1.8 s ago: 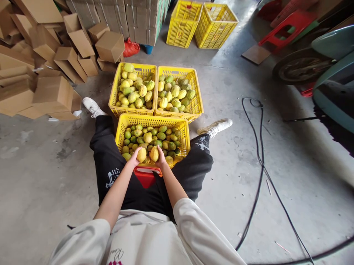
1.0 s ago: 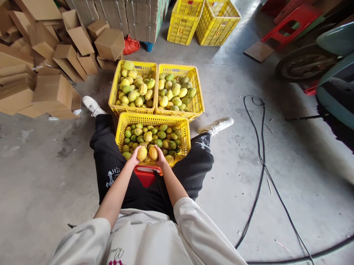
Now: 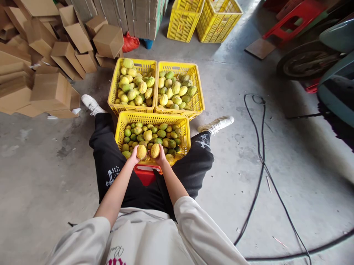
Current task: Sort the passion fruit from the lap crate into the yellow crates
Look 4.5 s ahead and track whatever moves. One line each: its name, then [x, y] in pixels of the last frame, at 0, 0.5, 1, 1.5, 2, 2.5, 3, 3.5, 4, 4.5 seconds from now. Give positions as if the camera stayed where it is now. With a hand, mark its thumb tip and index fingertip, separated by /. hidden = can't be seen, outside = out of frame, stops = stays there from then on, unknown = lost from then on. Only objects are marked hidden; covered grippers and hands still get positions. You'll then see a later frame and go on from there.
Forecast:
yellow passion fruit: [142, 152] [142, 154] [141, 134] [145, 73] stops
orange-yellow passion fruit: [155, 151] [152, 153] [159, 129] [168, 106] [179, 79] stops
pale yellow passion fruit: hidden hidden hidden hidden hidden hidden [142, 150] [141, 150] [140, 150] [136, 144]
small yellow-green passion fruit: hidden hidden hidden hidden hidden hidden hidden hidden [152, 142] [160, 144]
left hand: [139, 144]/[143, 146] [145, 144]/[144, 147] [136, 126]/[139, 125] [141, 126]/[142, 127] [145, 154]/[143, 152] [147, 148]/[141, 142] [145, 154]/[142, 148] [142, 162]/[142, 155] [143, 148]/[140, 146] [133, 138]/[140, 138]
right hand: [159, 143]/[155, 146] [154, 145]/[151, 148] [164, 124]/[159, 125] [161, 136]/[162, 136] [159, 146]/[164, 140] [158, 145]/[161, 140] [148, 147]/[146, 146] [148, 147]/[145, 147] [150, 143]/[152, 139] [163, 139]/[158, 139]

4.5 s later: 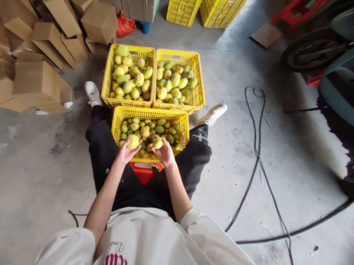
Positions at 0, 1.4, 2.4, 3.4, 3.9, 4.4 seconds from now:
pale yellow passion fruit: [132, 142] [136, 144] [134, 145] [133, 147] [137, 148] [138, 147]
left hand: [129, 137]/[136, 136] [132, 140]/[139, 139] [131, 139]/[135, 141] [130, 138]/[136, 140] [136, 140]/[138, 143] [137, 143]/[138, 142]

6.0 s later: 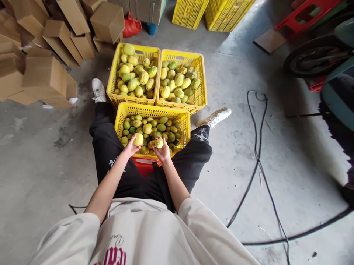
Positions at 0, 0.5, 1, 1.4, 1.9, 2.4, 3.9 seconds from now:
left hand: [137, 133]/[140, 136] [138, 134]/[135, 135] [139, 136]/[138, 137] [132, 135]/[135, 136] [135, 132]/[137, 135] [130, 133]/[135, 136] [133, 134]/[138, 133]
right hand: [163, 137]/[160, 137] [161, 138]/[159, 139] [161, 139]/[160, 138] [161, 139]/[159, 138] [163, 139]/[159, 140] [164, 137]/[160, 140] [163, 144]/[161, 143]

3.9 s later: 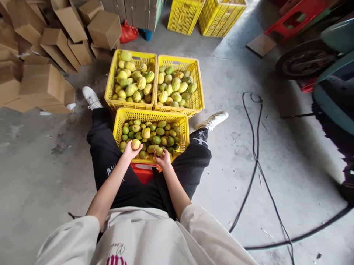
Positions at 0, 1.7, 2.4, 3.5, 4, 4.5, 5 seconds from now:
large yellow passion fruit: [136, 128] [136, 128] [136, 128] [138, 127] [135, 127] [133, 140] [136, 148]
small yellow passion fruit: hidden hidden hidden hidden [164, 141] [160, 140] [162, 149]
left hand: [132, 140]/[136, 139] [142, 157]/[142, 157] [142, 157]/[143, 153] [140, 132]/[138, 125] [137, 129]/[130, 124] [127, 132]/[134, 133] [134, 143]/[137, 141]

